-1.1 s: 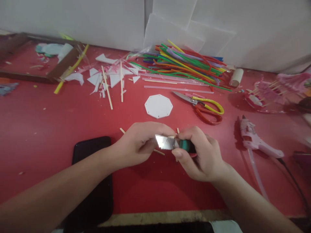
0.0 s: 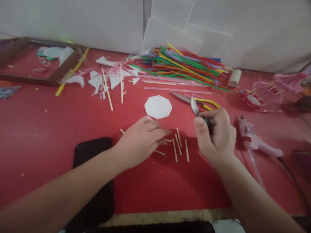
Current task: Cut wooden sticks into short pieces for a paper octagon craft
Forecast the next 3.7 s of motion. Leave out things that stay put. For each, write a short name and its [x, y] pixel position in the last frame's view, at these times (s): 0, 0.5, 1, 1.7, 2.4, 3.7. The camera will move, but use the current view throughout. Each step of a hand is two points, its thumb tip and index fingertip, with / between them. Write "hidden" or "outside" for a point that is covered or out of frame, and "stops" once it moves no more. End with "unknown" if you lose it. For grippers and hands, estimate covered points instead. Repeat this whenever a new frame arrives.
green-handled utility knife: [202, 117] [194, 122] [222, 146] stops
short wooden stick: [166, 140] [162, 141] [162, 141] [187, 116] [176, 131] [168, 135]
short wooden stick: [122, 131] [122, 131] [122, 131] [145, 132] [169, 136] [165, 135]
left hand: [163, 138]/[168, 135] [143, 124]/[146, 129] [139, 131]/[142, 136] [143, 130]/[143, 134] [175, 135]/[168, 125] [170, 137]/[161, 124]
right hand: [195, 120]/[201, 122] [186, 120]/[194, 123] [172, 137]/[173, 134] [191, 128]/[181, 118] [176, 130]/[176, 118] [167, 169]/[168, 121]

